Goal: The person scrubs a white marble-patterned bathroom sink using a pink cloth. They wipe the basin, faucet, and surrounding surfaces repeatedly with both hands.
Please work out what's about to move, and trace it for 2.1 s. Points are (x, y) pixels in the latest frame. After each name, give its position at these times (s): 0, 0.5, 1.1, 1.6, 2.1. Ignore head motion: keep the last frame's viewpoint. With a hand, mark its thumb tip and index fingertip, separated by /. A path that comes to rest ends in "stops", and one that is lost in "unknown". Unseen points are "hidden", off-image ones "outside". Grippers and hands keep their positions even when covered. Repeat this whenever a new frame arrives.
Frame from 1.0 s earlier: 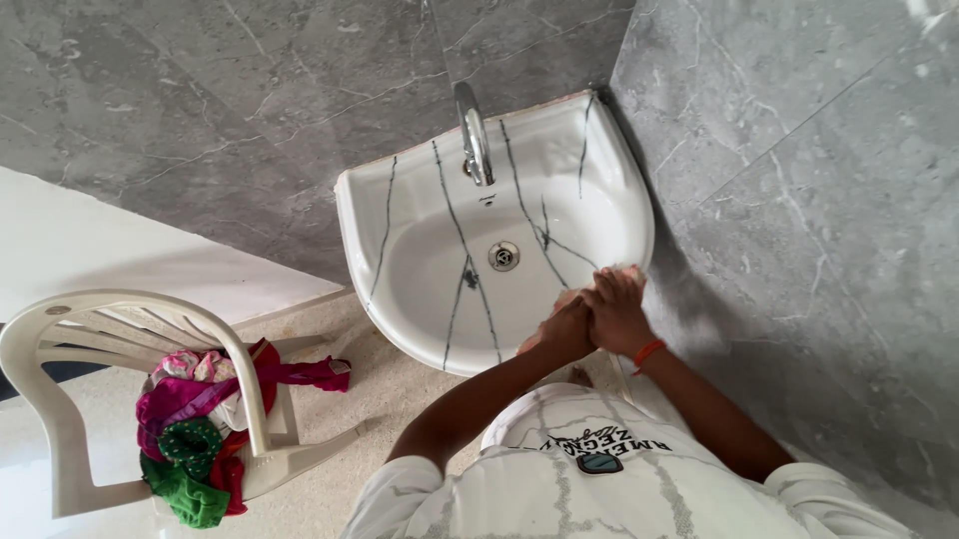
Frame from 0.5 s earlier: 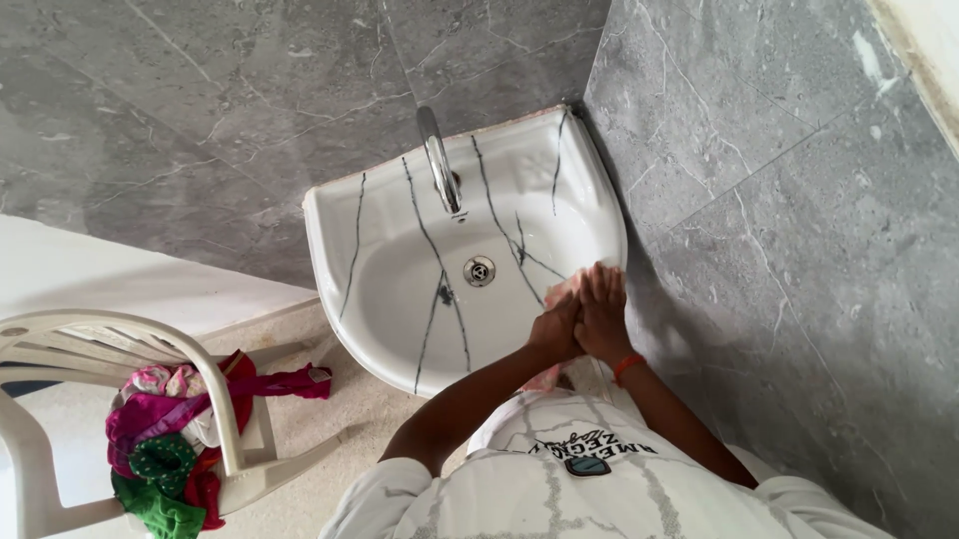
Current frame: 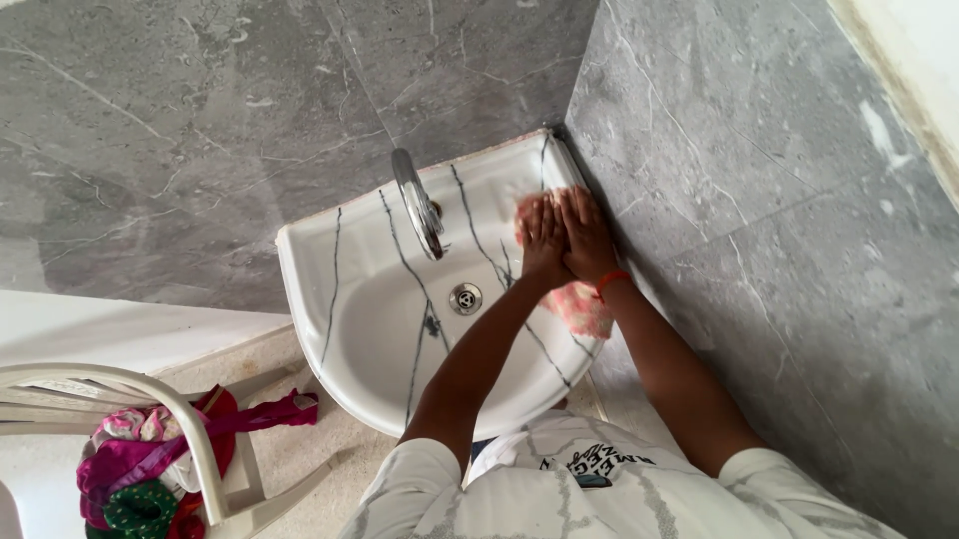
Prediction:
pink patterned cloth: (566, 269) (569, 236) (581, 317) (496, 391) (311, 383)
left hand: (588, 269)/(558, 205) (591, 243)/(553, 166) (599, 345)/(596, 274) (521, 434)/(502, 380) (325, 425)/(291, 345)
right hand: (567, 238)/(563, 194) (565, 191)/(561, 158) (578, 296)/(588, 264) (499, 403)/(496, 365) (295, 387)/(294, 344)

